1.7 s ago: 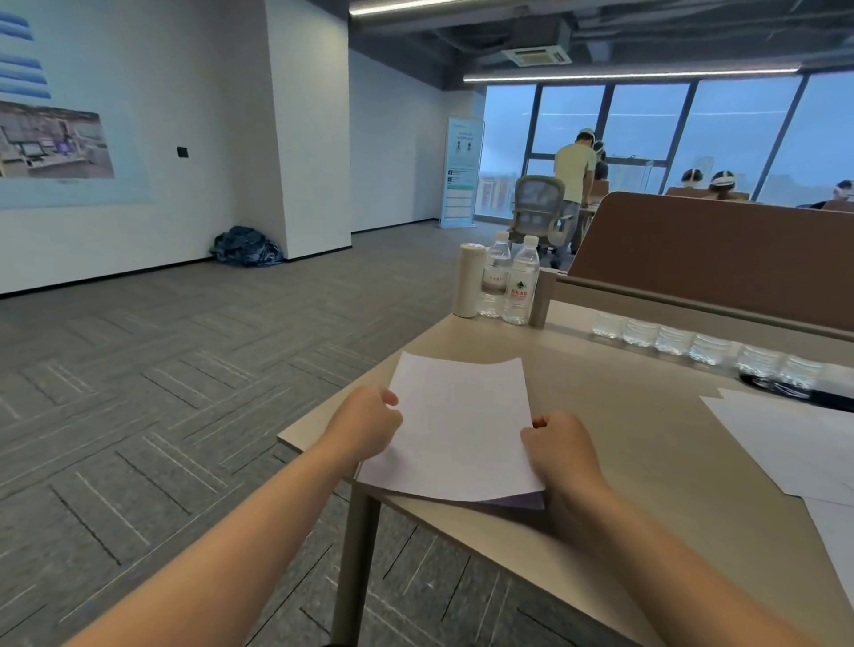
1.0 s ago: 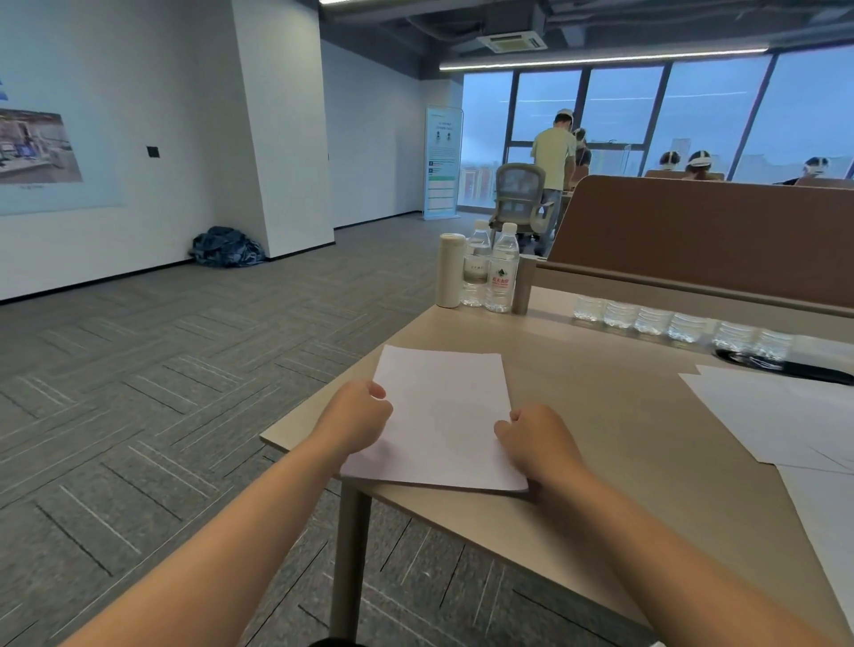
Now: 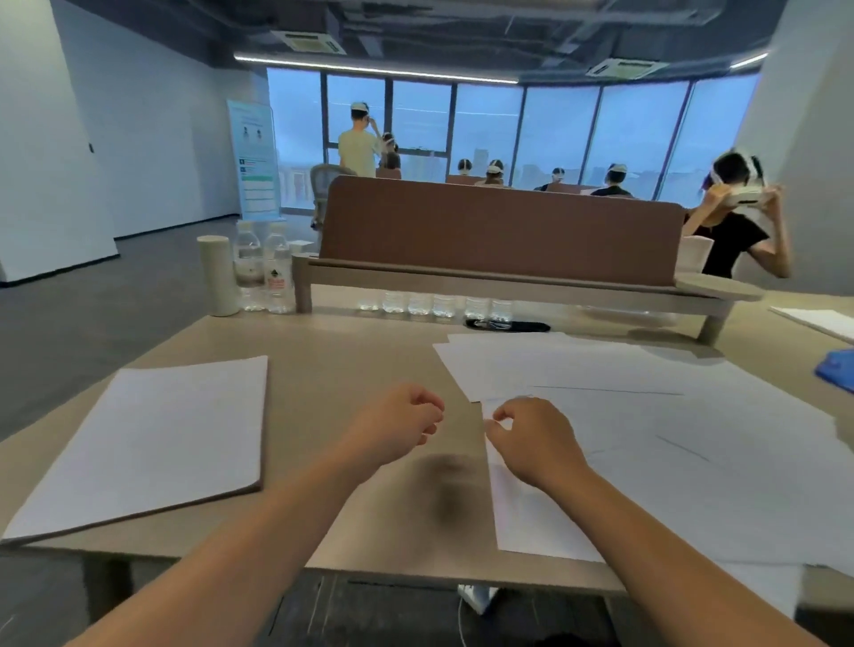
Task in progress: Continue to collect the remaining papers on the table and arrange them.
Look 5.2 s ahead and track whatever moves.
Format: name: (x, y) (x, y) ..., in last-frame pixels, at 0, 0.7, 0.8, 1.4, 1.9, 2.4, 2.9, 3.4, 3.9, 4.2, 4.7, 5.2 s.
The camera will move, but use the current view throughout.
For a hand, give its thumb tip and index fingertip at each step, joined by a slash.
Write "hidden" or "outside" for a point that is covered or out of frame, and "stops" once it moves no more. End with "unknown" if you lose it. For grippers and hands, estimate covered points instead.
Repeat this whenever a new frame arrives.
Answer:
bunch of loose white sheets: (627, 460) (587, 474) (587, 476) (559, 477) (551, 478) (543, 470) (531, 480) (527, 475) (525, 478) (522, 472) (507, 462) (497, 454)
left hand: (434, 413)/(443, 414) (490, 422)/(483, 423) (489, 427)/(483, 429) (472, 406)/(477, 421) (467, 412)/(472, 426) (468, 400)/(467, 412) (450, 428)/(456, 430) (446, 410)/(455, 414) (454, 407)/(452, 416) (454, 414)/(447, 414) (436, 395)/(447, 391) (439, 393)/(439, 387)
right hand: (489, 415)/(493, 420) (577, 446)/(597, 432) (575, 452)/(600, 438) (529, 460)/(536, 432) (533, 459)/(533, 444) (527, 457)/(530, 437) (544, 440)/(567, 430) (547, 431)/(575, 474) (521, 456)/(524, 445) (508, 444)/(525, 416) (506, 413)/(520, 394) (515, 385)/(525, 394)

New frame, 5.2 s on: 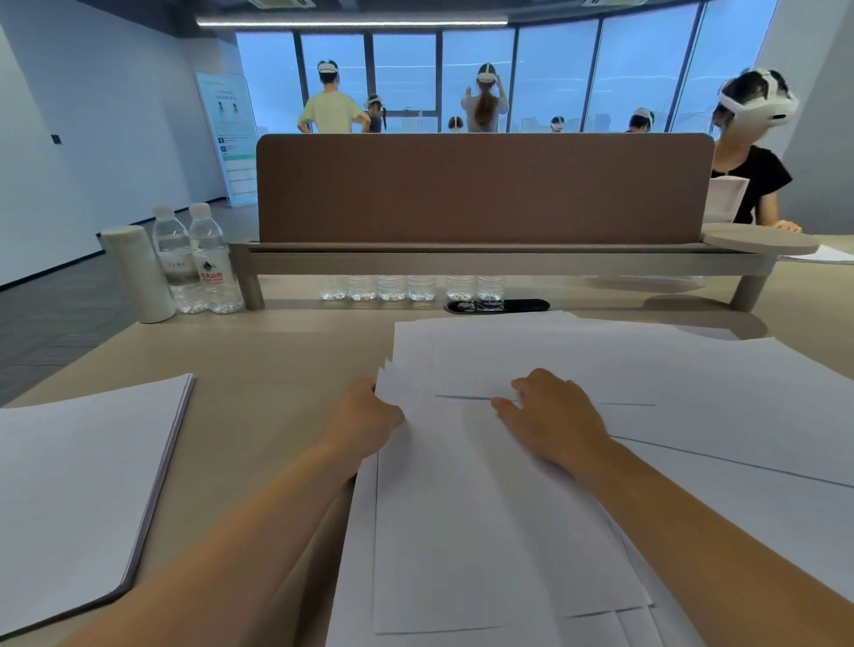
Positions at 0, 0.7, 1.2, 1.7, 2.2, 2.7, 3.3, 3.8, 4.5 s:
bunch of loose white sheets: (474, 500) (493, 509) (492, 497) (483, 495) (487, 502) (486, 497) (480, 500) (494, 513) (469, 534)
left hand: (398, 414)/(396, 407) (392, 370)/(412, 387) (394, 421)/(413, 418) (405, 446)/(419, 421) (403, 443)/(417, 419) (408, 442)/(417, 423) (408, 440)/(413, 435) (403, 451)/(413, 449) (363, 464)/(371, 462)
right hand: (499, 395)/(515, 402) (487, 429)/(524, 404) (494, 481)/(488, 430) (522, 418)/(569, 395) (549, 426)/(582, 412) (559, 427)/(582, 448) (549, 426)/(574, 413) (555, 441)/(582, 423) (542, 475)/(563, 449)

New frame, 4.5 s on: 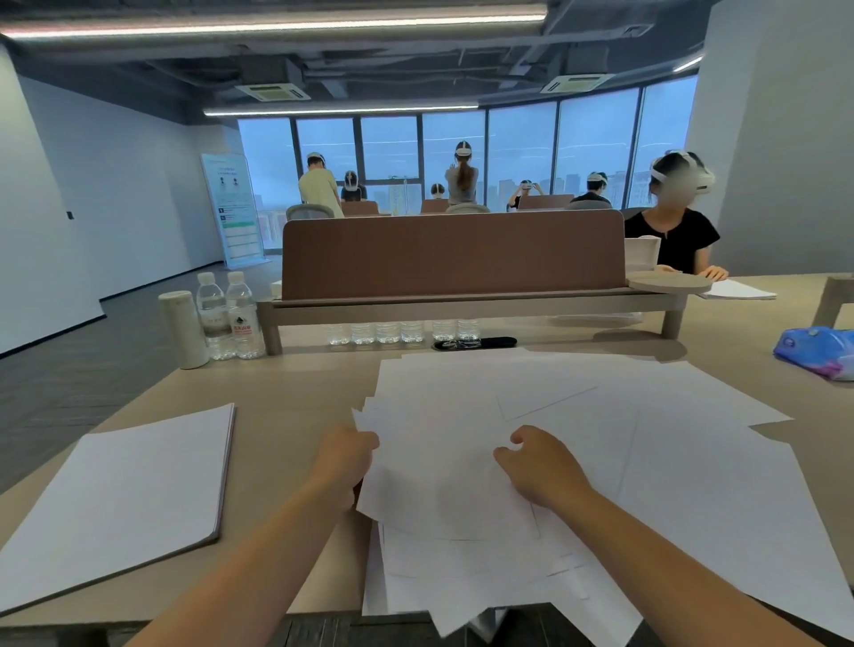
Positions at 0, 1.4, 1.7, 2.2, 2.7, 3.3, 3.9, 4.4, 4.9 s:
bunch of loose white sheets: (451, 491) (416, 464) (388, 470) (365, 519) (398, 494) (390, 478) (368, 470) (385, 467) (361, 456)
left hand: (376, 445)/(381, 445) (352, 429)/(360, 403) (327, 426)/(339, 392) (296, 480)/(296, 467) (277, 498)/(292, 485) (279, 407)/(313, 423) (283, 419)/(313, 417) (287, 396)/(319, 396) (245, 371)/(288, 389)
right hand: (498, 445)/(515, 433) (489, 447)/(481, 444) (463, 451)/(464, 450) (441, 483)/(425, 479) (462, 453)/(458, 450) (448, 446)/(437, 443) (428, 448)/(421, 439) (423, 445)/(412, 433) (419, 416)/(413, 419)

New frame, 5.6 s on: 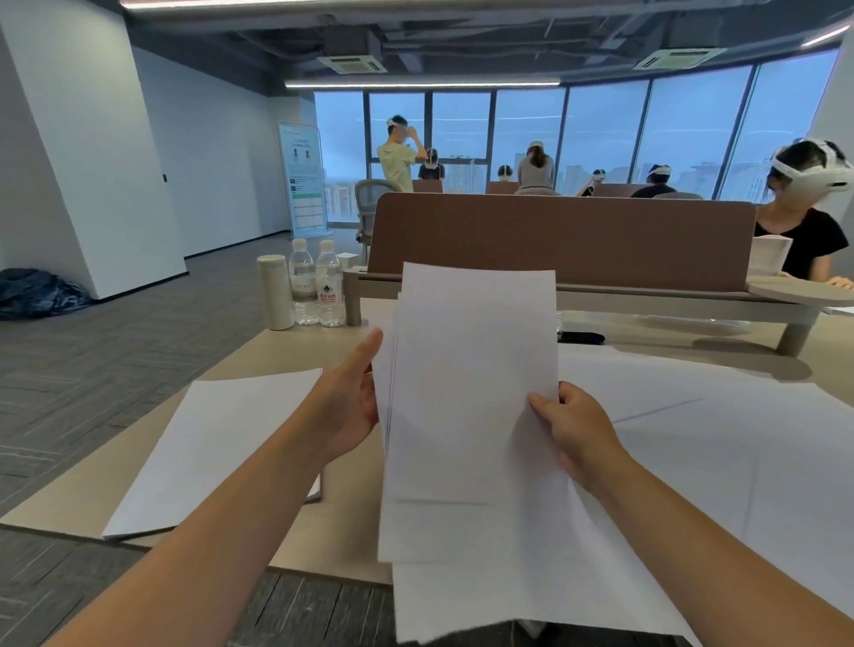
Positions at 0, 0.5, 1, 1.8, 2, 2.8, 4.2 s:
bunch of loose white sheets: (470, 420) (485, 324) (471, 371) (467, 369) (478, 372) (566, 503) (644, 468)
left hand: (384, 337)/(412, 344) (407, 307)/(415, 284) (427, 316)/(418, 303) (433, 408)/(428, 391) (441, 398)/(440, 385) (489, 476)/(499, 481) (569, 441)/(588, 442)
right hand: (528, 394)/(525, 396) (559, 307)/(561, 289) (528, 338)/(532, 321) (506, 412)/(505, 407) (525, 395)/(525, 394) (636, 487)/(650, 493) (711, 468)/(722, 502)

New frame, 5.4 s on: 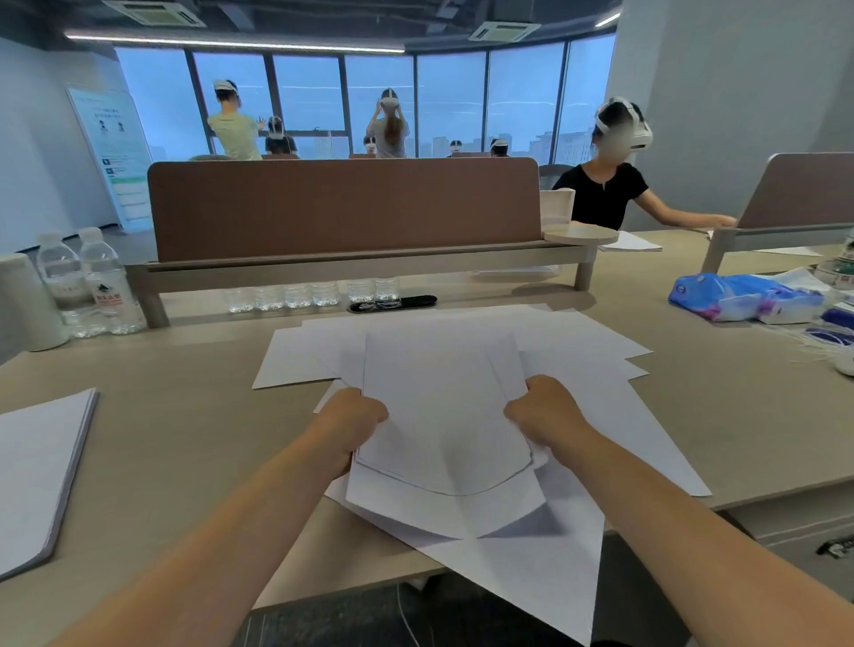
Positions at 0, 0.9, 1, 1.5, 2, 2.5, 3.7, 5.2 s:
bunch of loose white sheets: (443, 434) (448, 444) (445, 452) (430, 435) (441, 447) (536, 417) (576, 458) (536, 431)
left hand: (379, 413)/(372, 405) (374, 433)/(371, 426) (372, 435)/(365, 427) (353, 433)/(354, 430) (368, 447)/(372, 447) (450, 420)/(448, 424) (491, 429)/(493, 427) (444, 382)/(442, 371)
right hand: (513, 414)/(513, 414) (545, 433)/(552, 447) (550, 445)/(548, 454) (536, 420)/(536, 435) (509, 432)/(508, 431) (617, 428)/(604, 421) (654, 441)/(643, 418) (623, 424)/(636, 417)

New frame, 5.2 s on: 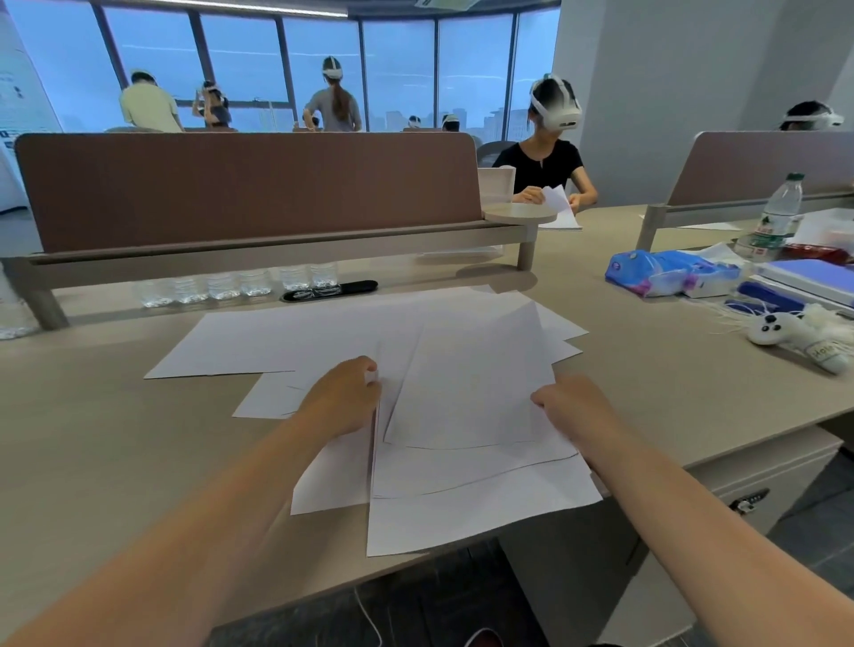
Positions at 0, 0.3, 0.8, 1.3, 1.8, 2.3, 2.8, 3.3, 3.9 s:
bunch of loose white sheets: (467, 420) (464, 418) (430, 418) (392, 409) (378, 406) (269, 309) (165, 312) (139, 318) (159, 365)
left hand: (373, 375)/(374, 363) (357, 376)/(362, 365) (332, 379)/(344, 375) (302, 375)/(314, 365) (268, 359)/(280, 375) (158, 270)/(161, 264) (51, 281)/(61, 247) outside/(8, 224) (22, 305)/(76, 297)
right hand: (551, 408)/(561, 402) (534, 400)/(525, 399) (496, 392)/(503, 400) (447, 390)/(451, 387) (436, 383)/(431, 373) (346, 323)/(343, 298) (266, 315)/(279, 292) (236, 280)/(276, 270) (209, 312)/(244, 304)

